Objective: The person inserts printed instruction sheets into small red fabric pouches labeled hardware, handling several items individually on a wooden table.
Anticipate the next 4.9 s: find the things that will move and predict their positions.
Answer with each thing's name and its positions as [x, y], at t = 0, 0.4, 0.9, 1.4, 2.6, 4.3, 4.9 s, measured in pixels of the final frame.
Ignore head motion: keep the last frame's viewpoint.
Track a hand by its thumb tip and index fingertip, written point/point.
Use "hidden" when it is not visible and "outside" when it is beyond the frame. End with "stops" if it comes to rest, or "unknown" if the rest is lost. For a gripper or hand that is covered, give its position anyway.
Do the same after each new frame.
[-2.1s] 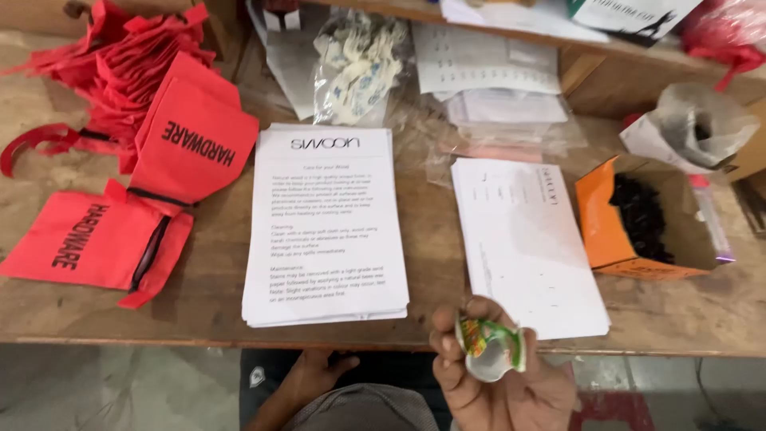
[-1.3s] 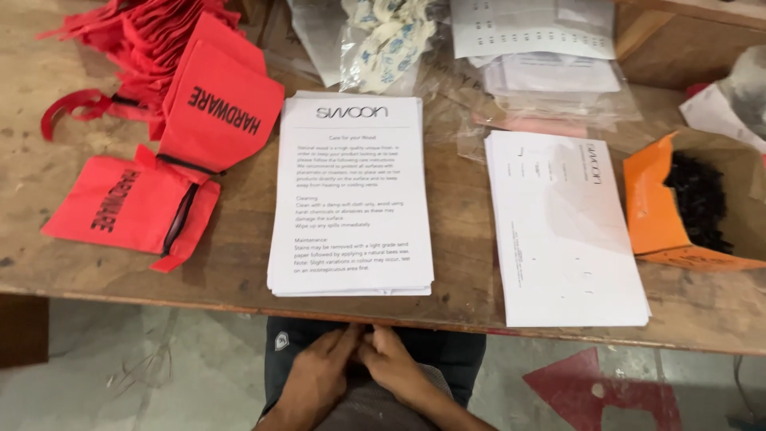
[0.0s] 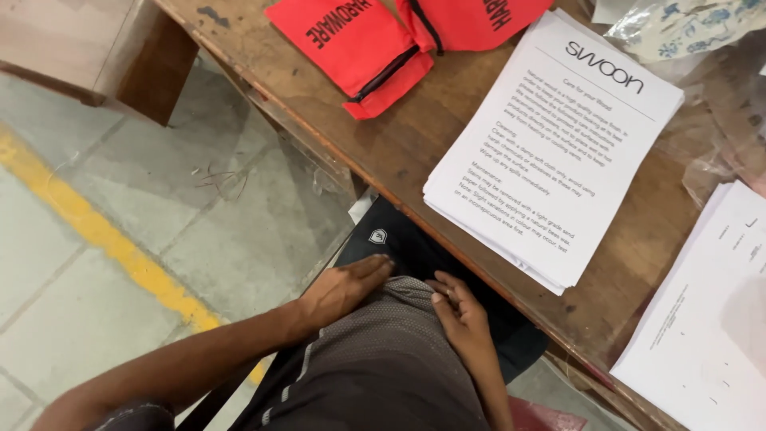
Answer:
red HARDWARE fabric pouch: [479, 19] [479, 19] [479, 19] [479, 19] [479, 19] [479, 19] [591, 13]
left hand: [376, 287]/[390, 263] [366, 299]/[371, 277] [375, 262]/[373, 255] [359, 231]/[358, 235] [451, 302]/[453, 288] [473, 2]/outside [606, 13]/outside
right hand: [435, 295]/[435, 274] [444, 294]/[445, 274] [441, 291]/[442, 271] [444, 299]/[446, 279] [547, 370]/[536, 350] unknown

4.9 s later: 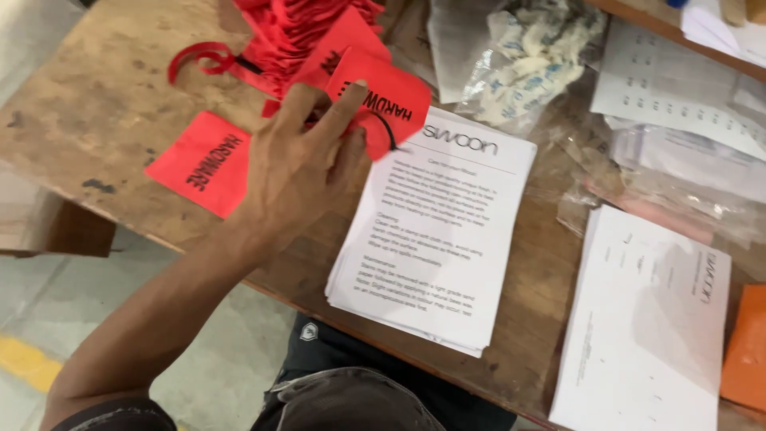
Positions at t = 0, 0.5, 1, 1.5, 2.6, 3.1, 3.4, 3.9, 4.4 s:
red HARDWARE fabric pouch: [377, 108] [596, 147] [552, 227] stops
Swoon wood care instruction sheet: [431, 230] [431, 230] [431, 230] [431, 230] [431, 230] [426, 205] [432, 199] stops
left hand: [356, 133]/[361, 93] [619, 226]/[641, 200] [507, 351]/[526, 304] [451, 336]/[464, 313] [486, 355]/[500, 333] [471, 309]/[455, 288] [473, 313]/[462, 291] [461, 333]/[473, 283] [460, 326]/[472, 284]

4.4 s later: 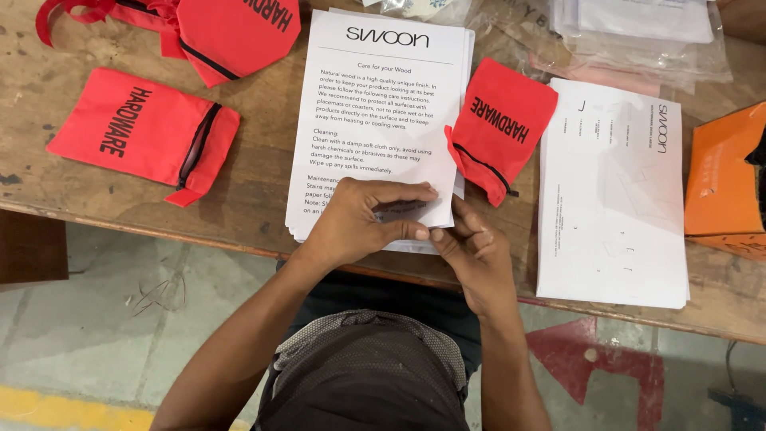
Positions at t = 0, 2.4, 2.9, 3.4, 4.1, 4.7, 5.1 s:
Swoon wood care instruction sheet: [381, 123] [377, 128] [378, 128] [374, 125] [369, 125] [295, 75] [421, 125]
Swoon warehouse label sheet: [613, 192] [613, 192] [613, 192] [613, 192] [618, 185] [608, 178] [538, 161]
left hand: [424, 233]/[430, 191] [406, 211]/[424, 197] [406, 210]/[425, 196] [406, 210]/[425, 196] [402, 210]/[422, 194] [299, 166]/[291, 143] [386, 230]/[393, 224]
right hand: [433, 233]/[440, 193] outside/[608, 321] unknown

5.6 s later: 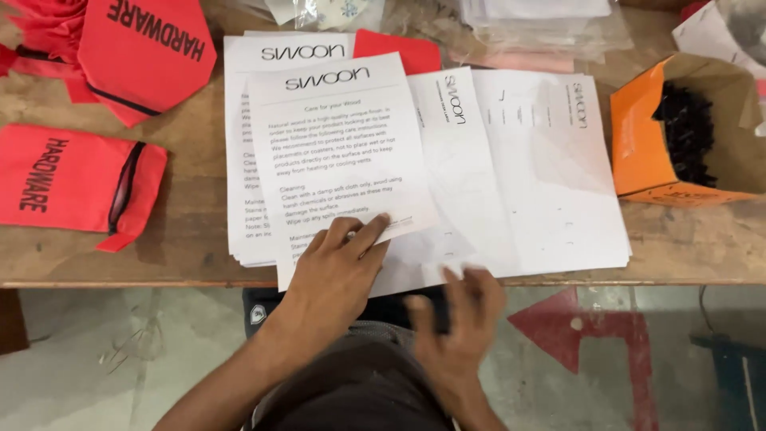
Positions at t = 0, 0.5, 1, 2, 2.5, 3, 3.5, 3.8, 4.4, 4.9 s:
Swoon wood care instruction sheet: [339, 162] [339, 167] [442, 170] [596, 171] [604, 179] [614, 175] [635, 158] [610, 133] [527, 163] [533, 156]
Swoon warehouse label sheet: [455, 186] [461, 184] [532, 199] [629, 143] [642, 142] [655, 154] [761, 157] hidden hidden hidden
left hand: [368, 269]/[384, 238] [381, 270]/[380, 242] [485, 324]/[492, 254] [511, 114]/[504, 37] [520, 103]/[505, 75] [523, 113]/[511, 86] [532, 104]/[517, 88] [493, 65]/[479, 64] [456, 112]/[457, 103] [461, 118]/[448, 87]
right hand: [412, 296]/[433, 274] [440, 272]/[478, 238] [493, 271]/[487, 242] [655, 213]/outside [650, 219]/[685, 213] [652, 210]/[713, 184] [642, 211]/[683, 197] [656, 209]/[671, 201] [604, 216]/[631, 194] [613, 217]/[649, 208]

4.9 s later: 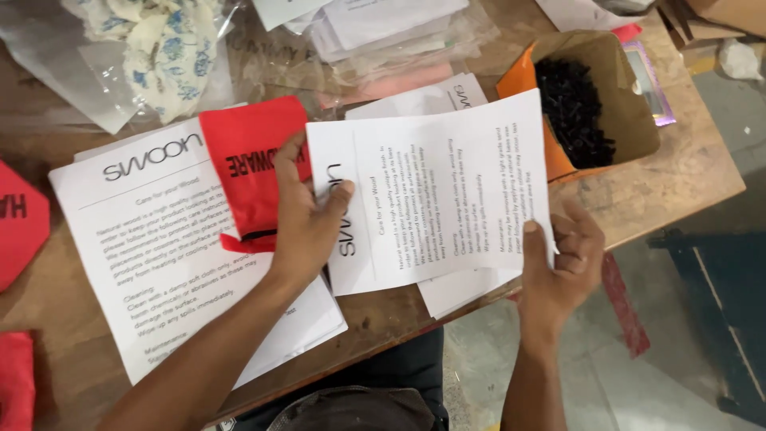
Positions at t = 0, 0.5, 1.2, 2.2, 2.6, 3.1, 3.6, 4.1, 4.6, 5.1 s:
Swoon wood care instruction sheet: [431, 192] [391, 215] [371, 225] [384, 219] [421, 211] [436, 212] [497, 188] [705, 139] [511, 158] [496, 115]
Swoon warehouse label sheet: hidden hidden hidden hidden [495, 174] [418, 204] [347, 231] [472, 252] [480, 227] [512, 186]
left hand: [342, 177]/[318, 146] [384, 209]/[393, 204] [387, 220]/[391, 207] [378, 221]/[381, 206] [375, 219]/[378, 205] [375, 220]/[377, 207] [332, 180]/[335, 158] [345, 197]/[358, 195] [326, 183]/[313, 193] [350, 154]/[325, 141]
right hand: [530, 225]/[561, 208] [380, 268]/[405, 221] [401, 236]/[412, 199] [420, 237]/[437, 191] [521, 226]/[508, 211] [551, 203]/[517, 200] [572, 213]/[567, 197] [751, 213]/[750, 200] [581, 237]/[589, 213] [607, 213]/[638, 186]

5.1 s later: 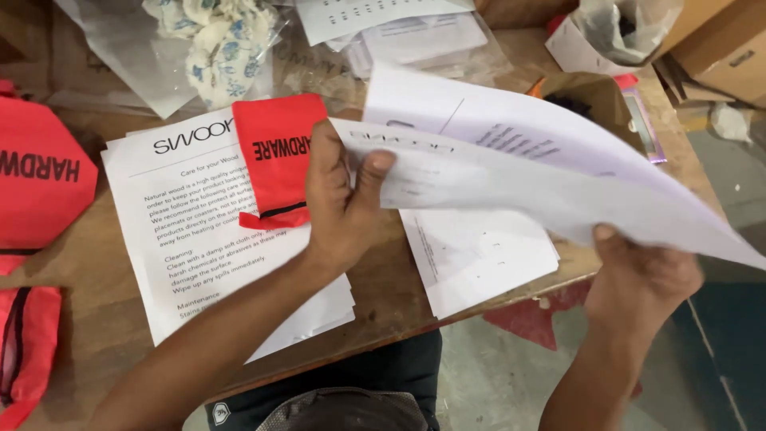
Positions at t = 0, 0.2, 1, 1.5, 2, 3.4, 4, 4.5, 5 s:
Swoon wood care instruction sheet: [515, 129] [534, 152] [556, 112] [475, 167] [414, 209] [487, 193] [479, 223] [447, 236] [493, 209]
Swoon warehouse label sheet: [527, 192] [532, 188] [522, 191] [486, 184] [411, 210] [487, 193] [479, 223] [447, 236] [493, 209]
left hand: [386, 154]/[365, 141] [398, 146]/[382, 126] [417, 150]/[409, 127] [373, 161]/[382, 156] [367, 170]/[384, 178] [418, 160]/[465, 104] [460, 146]/[508, 100] [454, 160]/[496, 133] [434, 161]/[451, 170]
right hand: [609, 224]/[637, 201] [587, 231]/[614, 212] [550, 228]/[578, 220] [554, 235]/[560, 205] [448, 269]/[407, 238] [506, 181]/[540, 130] [562, 179]/[548, 203] [482, 245]/[497, 258] [540, 234]/[547, 224]

